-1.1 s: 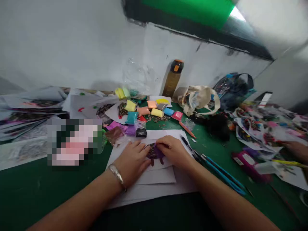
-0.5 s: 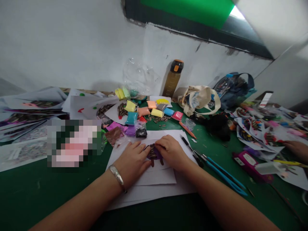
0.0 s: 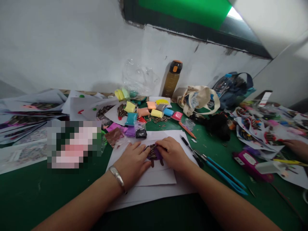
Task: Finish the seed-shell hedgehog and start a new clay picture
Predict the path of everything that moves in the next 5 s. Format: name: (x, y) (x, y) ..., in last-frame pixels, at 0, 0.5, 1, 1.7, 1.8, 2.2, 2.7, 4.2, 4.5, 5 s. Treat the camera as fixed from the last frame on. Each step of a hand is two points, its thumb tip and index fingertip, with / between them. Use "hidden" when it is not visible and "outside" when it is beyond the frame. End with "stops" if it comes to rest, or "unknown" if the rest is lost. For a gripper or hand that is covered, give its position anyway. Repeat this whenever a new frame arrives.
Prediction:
striped sunflower seed shell: hidden hidden hidden hidden (162, 125) (165, 137) (156, 146) (156, 148) (155, 148) hidden
right hand: (158, 146)/(155, 147) (158, 146)/(157, 149) (159, 145)/(155, 149) (166, 125)/(162, 127) (165, 124)/(162, 127) (167, 138)/(163, 139) (162, 149)/(155, 147) (160, 149)/(159, 152) (158, 150)/(160, 154) (164, 140)/(161, 143)

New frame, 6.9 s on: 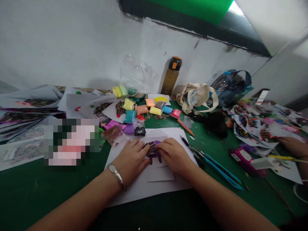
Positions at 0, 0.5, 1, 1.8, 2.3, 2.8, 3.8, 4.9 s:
right hand: (160, 149)/(156, 151) (156, 151)/(155, 155) (158, 149)/(158, 154) (160, 149)/(158, 154) (159, 123)/(156, 125) (149, 119)/(147, 121) (150, 117)/(147, 117) (161, 152)/(156, 153)

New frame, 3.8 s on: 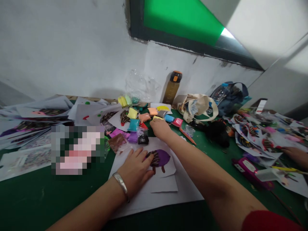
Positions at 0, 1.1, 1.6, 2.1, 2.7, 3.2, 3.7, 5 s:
right hand: (153, 126)/(151, 126) (165, 161)/(160, 163) (164, 159)/(163, 165) (162, 160)/(159, 161) (163, 161)/(163, 165) (167, 158)/(165, 162) (158, 131)/(156, 133) (161, 146)/(159, 151)

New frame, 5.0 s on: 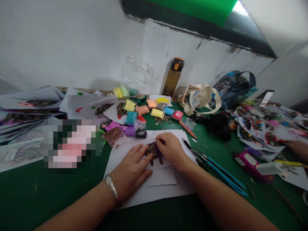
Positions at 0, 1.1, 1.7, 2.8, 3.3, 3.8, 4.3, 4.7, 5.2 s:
striped sunflower seed shell: hidden hidden hidden (163, 122) (158, 143) stops
right hand: (159, 140)/(157, 145) (158, 145)/(157, 149) (158, 123)/(156, 125) (166, 127)/(162, 126) (163, 143)/(157, 146) (161, 143)/(157, 144) (161, 144)/(157, 146) (161, 144)/(158, 142) (161, 144)/(160, 149)

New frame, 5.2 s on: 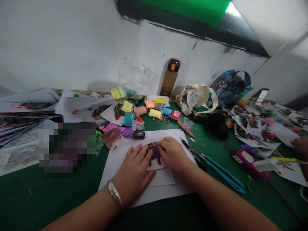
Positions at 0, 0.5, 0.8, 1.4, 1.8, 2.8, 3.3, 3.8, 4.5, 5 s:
right hand: (159, 144)/(158, 149) (166, 130)/(163, 132) (160, 122)/(158, 123) (157, 122)/(155, 122) (164, 146)/(158, 146) (158, 146)/(157, 152) (160, 146)/(159, 149) (164, 140)/(161, 142) (169, 122)/(168, 124) (167, 125)/(163, 124)

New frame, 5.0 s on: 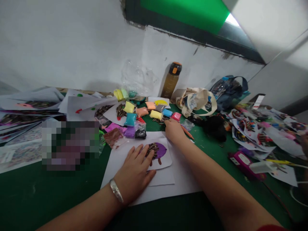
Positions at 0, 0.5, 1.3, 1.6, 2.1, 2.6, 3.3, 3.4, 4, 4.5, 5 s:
smartphone: (70, 147) (70, 147) (70, 147) (70, 147) (70, 147) (70, 147) (83, 139) (83, 139) (78, 146) (76, 147) (78, 146)
striped sunflower seed shell: (165, 123) (164, 147) (158, 150) (156, 151) hidden hidden hidden hidden hidden hidden hidden
left hand: (154, 170)/(155, 152) (154, 169)/(155, 151) (154, 170)/(154, 151) (154, 170)/(154, 152) (144, 166)/(148, 152) (124, 152)/(120, 136) (97, 137)/(87, 121) (96, 136)/(87, 121) (60, 159)/(79, 148) (51, 150)/(67, 138) (56, 154)/(71, 141)
right hand: (168, 127)/(164, 125) (168, 148)/(162, 149) (162, 151)/(159, 154) (160, 151)/(158, 158) (161, 158)/(156, 150) (162, 159)/(155, 155) (164, 158)/(158, 160) stops

